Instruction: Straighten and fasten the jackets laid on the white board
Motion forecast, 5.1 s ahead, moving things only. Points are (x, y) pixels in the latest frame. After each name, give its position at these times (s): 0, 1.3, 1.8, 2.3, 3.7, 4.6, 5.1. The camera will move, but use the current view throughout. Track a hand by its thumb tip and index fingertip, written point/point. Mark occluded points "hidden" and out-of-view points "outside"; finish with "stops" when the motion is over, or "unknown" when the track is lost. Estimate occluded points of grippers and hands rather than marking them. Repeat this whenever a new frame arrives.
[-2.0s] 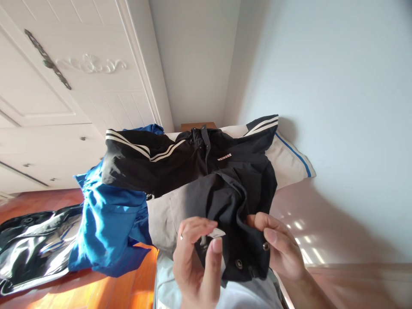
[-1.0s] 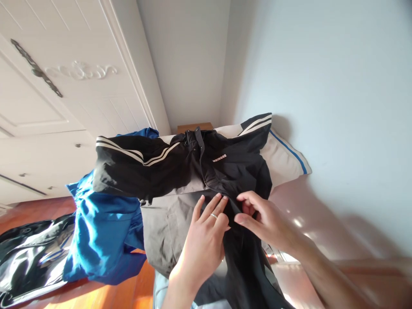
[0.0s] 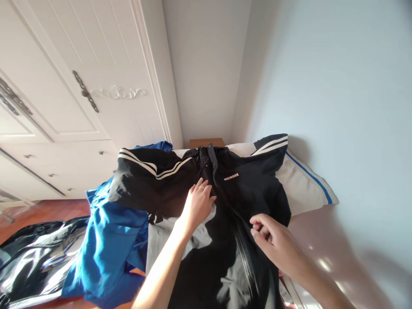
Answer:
black jacket with white stripes: (216, 215) (210, 198) (210, 197) (215, 199) (215, 208) (225, 216) (220, 215)
left hand: (214, 197)/(214, 189) (203, 146)/(203, 149) (203, 138)/(202, 142) (195, 131)/(194, 136) (205, 166)/(212, 170) (184, 155)/(188, 155) (167, 171)/(167, 166)
right hand: (250, 229)/(252, 229) (203, 149)/(205, 152) (208, 146)/(209, 149) (218, 169)/(220, 174) (241, 220)/(237, 225) outside unknown

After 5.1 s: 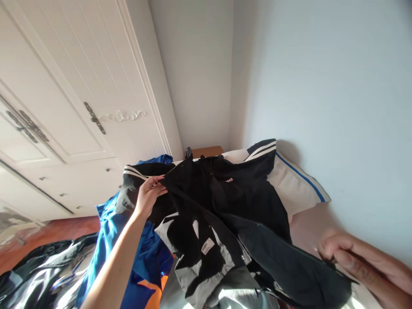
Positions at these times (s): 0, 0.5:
black jacket with white stripes: (216, 219) (221, 212)
left hand: (166, 182)/(166, 178) (148, 212)/(151, 202)

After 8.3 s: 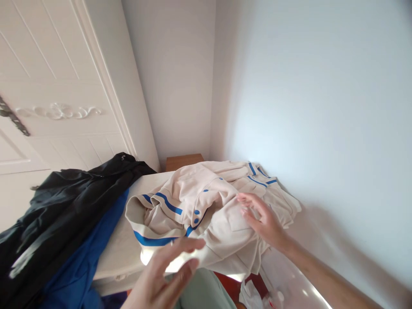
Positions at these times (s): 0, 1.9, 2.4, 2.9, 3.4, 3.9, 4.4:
cream jacket with blue trim: (216, 210) (200, 217) (200, 211) (200, 213) (199, 212) (200, 218) (209, 220)

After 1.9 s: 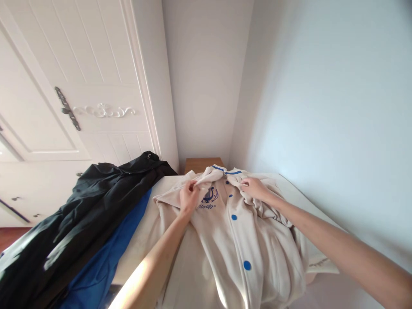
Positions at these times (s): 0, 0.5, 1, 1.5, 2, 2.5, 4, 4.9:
cream jacket with blue trim: (229, 240) (230, 235) (229, 240) (229, 238) (226, 246) (233, 246) (227, 231) (222, 236)
left hand: (197, 185)/(197, 183) (163, 180)/(155, 172) (222, 211)/(220, 199) (221, 211)/(219, 198) (219, 210)/(217, 197) (225, 201)/(221, 195) (241, 202)/(235, 211) (261, 253)/(254, 242)

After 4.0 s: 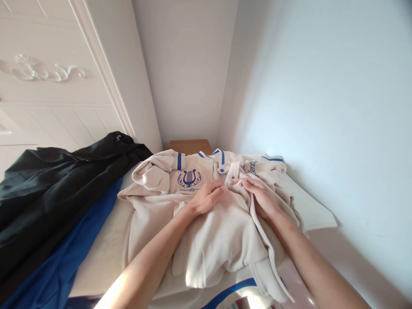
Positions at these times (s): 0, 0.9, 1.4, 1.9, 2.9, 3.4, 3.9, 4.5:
cream jacket with blue trim: (212, 219) (207, 224) (205, 228) (208, 232) (211, 232) (214, 236) (213, 233) (215, 244)
left hand: (228, 188)/(221, 198) (248, 238)/(240, 226) (247, 229)/(236, 234) (247, 231)/(232, 228) (239, 239)/(245, 232) outside/(278, 266) (258, 264)/(257, 273) (248, 276)/(262, 274)
right hand: (241, 182)/(237, 184) (246, 230)/(248, 224) (250, 219)/(250, 222) (251, 217)/(245, 223) (262, 215)/(254, 215) (276, 242)/(272, 245) (269, 269)/(276, 228) (288, 262)/(271, 260)

